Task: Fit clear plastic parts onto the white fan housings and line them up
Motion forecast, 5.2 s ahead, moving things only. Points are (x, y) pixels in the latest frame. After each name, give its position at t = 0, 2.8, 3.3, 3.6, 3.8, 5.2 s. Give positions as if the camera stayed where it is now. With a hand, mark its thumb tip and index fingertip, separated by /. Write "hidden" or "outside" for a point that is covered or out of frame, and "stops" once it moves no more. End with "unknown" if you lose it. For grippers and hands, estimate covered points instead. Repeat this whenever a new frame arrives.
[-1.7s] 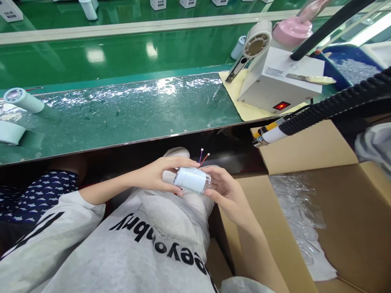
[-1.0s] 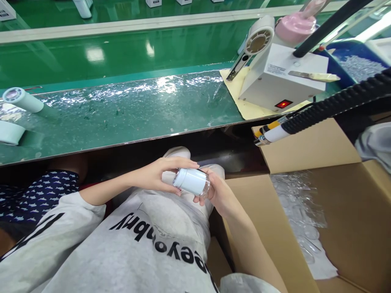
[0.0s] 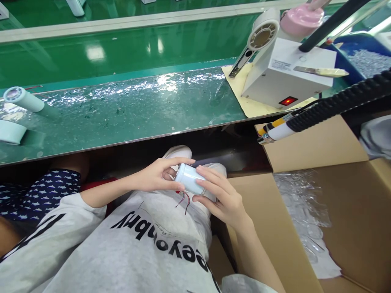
pale blue-white fan housing: (190, 179) (244, 31) stops
clear plastic sleeve: (199, 184) (243, 34) stops
pale blue-white fan housing: (12, 133) hidden (149, 134) (187, 163) (193, 162) (199, 174)
clear plastic sleeve: hidden hidden (228, 184) (208, 161) (208, 174) (213, 177)
left hand: (186, 193)/(198, 162) (58, 80)/(44, 100) (160, 115)/(164, 134) (195, 166)/(197, 164) (202, 173)/(202, 156) (192, 190)/(213, 162)

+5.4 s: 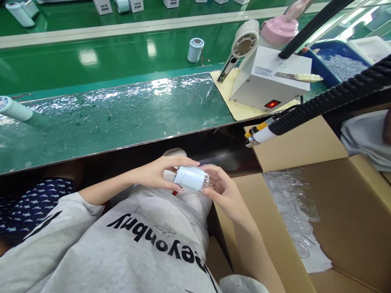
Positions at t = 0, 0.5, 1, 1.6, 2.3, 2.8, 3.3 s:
pale blue-white fan housing: (190, 178) (191, 180) (202, 169) (225, 149) (211, 182) (206, 186) (203, 185)
clear plastic sleeve: (203, 181) (203, 184) (209, 175) (226, 153) (217, 186) (209, 188) (205, 187)
left hand: (183, 194)/(202, 166) (182, 195)/(203, 168) (196, 181)/(212, 153) (233, 157)/(237, 143) (214, 199)/(227, 171) (198, 201)/(222, 169) (197, 200)/(216, 166)
right hand: (200, 188)/(199, 170) (205, 175)/(197, 176) (220, 163)/(206, 170) (240, 146)/(224, 151) (243, 205)/(220, 172) (221, 203)/(216, 176) (204, 202)/(214, 186)

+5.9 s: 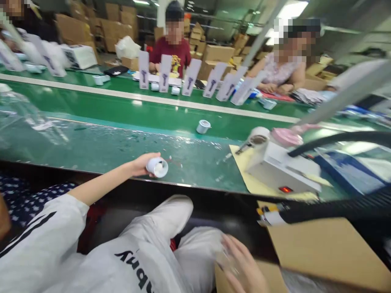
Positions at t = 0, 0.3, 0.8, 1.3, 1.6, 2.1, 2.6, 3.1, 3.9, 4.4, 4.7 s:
pale blue-white fan housing: (157, 167) (183, 224) (194, 222) (197, 227) (197, 231) (197, 234) (197, 237) (196, 240) (197, 236) (195, 241) (195, 240)
clear plastic sleeve: (226, 260) (203, 218) (201, 231) (208, 241) (207, 244) (208, 247) (208, 247) (205, 253) (202, 246) (197, 248) (196, 245)
left hand: (163, 153)/(164, 164) (194, 225)/(188, 227) (194, 242)/(203, 219) (193, 239)/(205, 216) (188, 247)/(211, 221) (187, 250)/(211, 226) (185, 252)/(210, 229) (183, 255)/(212, 232) (190, 251)/(207, 224) (184, 253)/(207, 227) (185, 250)/(205, 218)
right hand: (216, 254)/(210, 232) (198, 224)/(194, 210) (204, 228)/(202, 238) (198, 244)/(199, 228) (199, 251)/(205, 231) (200, 252)/(205, 230) (208, 249)/(206, 232) (215, 238)/(199, 240) (199, 255)/(206, 240) (193, 259)/(196, 234) (200, 255)/(195, 228)

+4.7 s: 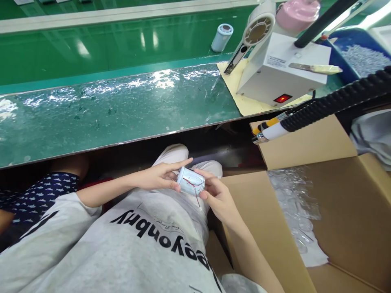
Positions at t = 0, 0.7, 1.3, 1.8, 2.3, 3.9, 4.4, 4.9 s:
pale blue-white fan housing: (191, 181) (193, 184) (192, 186) (193, 186) (194, 187) (180, 38) stops
clear plastic sleeve: (194, 183) (195, 184) (195, 187) (195, 187) (196, 188) (181, 43) stops
pale blue-white fan housing: hidden hidden hidden (66, 93) (66, 93) (70, 99) (79, 112) (156, 148)
left hand: (183, 193)/(197, 158) (184, 204)/(202, 167) (184, 201)/(201, 175) (185, 204)/(197, 173) (187, 207)/(200, 177) (77, 98)/(63, 94) (96, 108)/(94, 104) (169, 132)/(171, 143)
right hand: (198, 193)/(190, 171) (196, 199)/(198, 174) (206, 184)/(196, 180) (195, 202)/(197, 174) (203, 197)/(194, 177) unknown

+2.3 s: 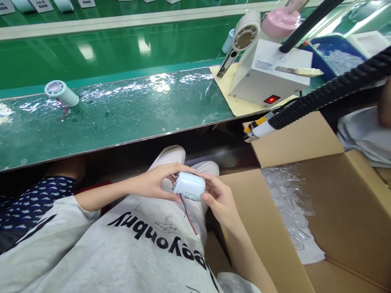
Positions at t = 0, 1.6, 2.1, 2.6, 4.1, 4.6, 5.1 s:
pale blue-white fan housing: (189, 186) (222, 45) stops
clear plastic sleeve: (192, 186) (221, 48) stops
pale blue-white fan housing: (62, 93) (67, 104) (76, 115) (152, 148) (188, 177) (189, 182) (189, 183)
clear plastic sleeve: hidden hidden hidden (228, 180) (201, 183) stops
left hand: (184, 205)/(196, 176) (73, 102)/(60, 99) (92, 112)/(91, 108) (164, 134)/(166, 144) (186, 193)/(200, 163) (181, 198)/(203, 168) (181, 199)/(202, 170)

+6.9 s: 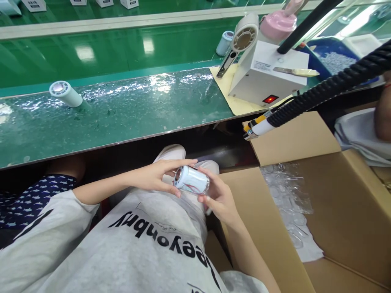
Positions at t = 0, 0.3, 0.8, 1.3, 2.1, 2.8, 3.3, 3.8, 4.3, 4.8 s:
pale blue-white fan housing: (192, 180) (190, 182) (190, 183) (190, 181) (182, 83) (177, 39) stops
clear plastic sleeve: (198, 183) (194, 183) (194, 184) (193, 183) (183, 85) (177, 43) stops
pale blue-white fan housing: (65, 94) (65, 94) (65, 94) (65, 94) hidden hidden (47, 99) (154, 127) (181, 173) (181, 178)
clear plastic sleeve: hidden hidden hidden hidden hidden hidden hidden (219, 171) (201, 168) (199, 179)
left hand: (183, 198)/(202, 163) (179, 199)/(198, 164) (181, 201)/(202, 168) (187, 173)/(192, 178) (184, 96)/(177, 72) (143, 66)/(136, 51) (69, 89)/(44, 96) (156, 111)/(159, 121) (189, 172)/(188, 172) (179, 194)/(193, 171)
right hand: (194, 196)/(194, 168) (191, 195)/(190, 176) (193, 206)/(202, 170) (197, 191)/(194, 193) unknown

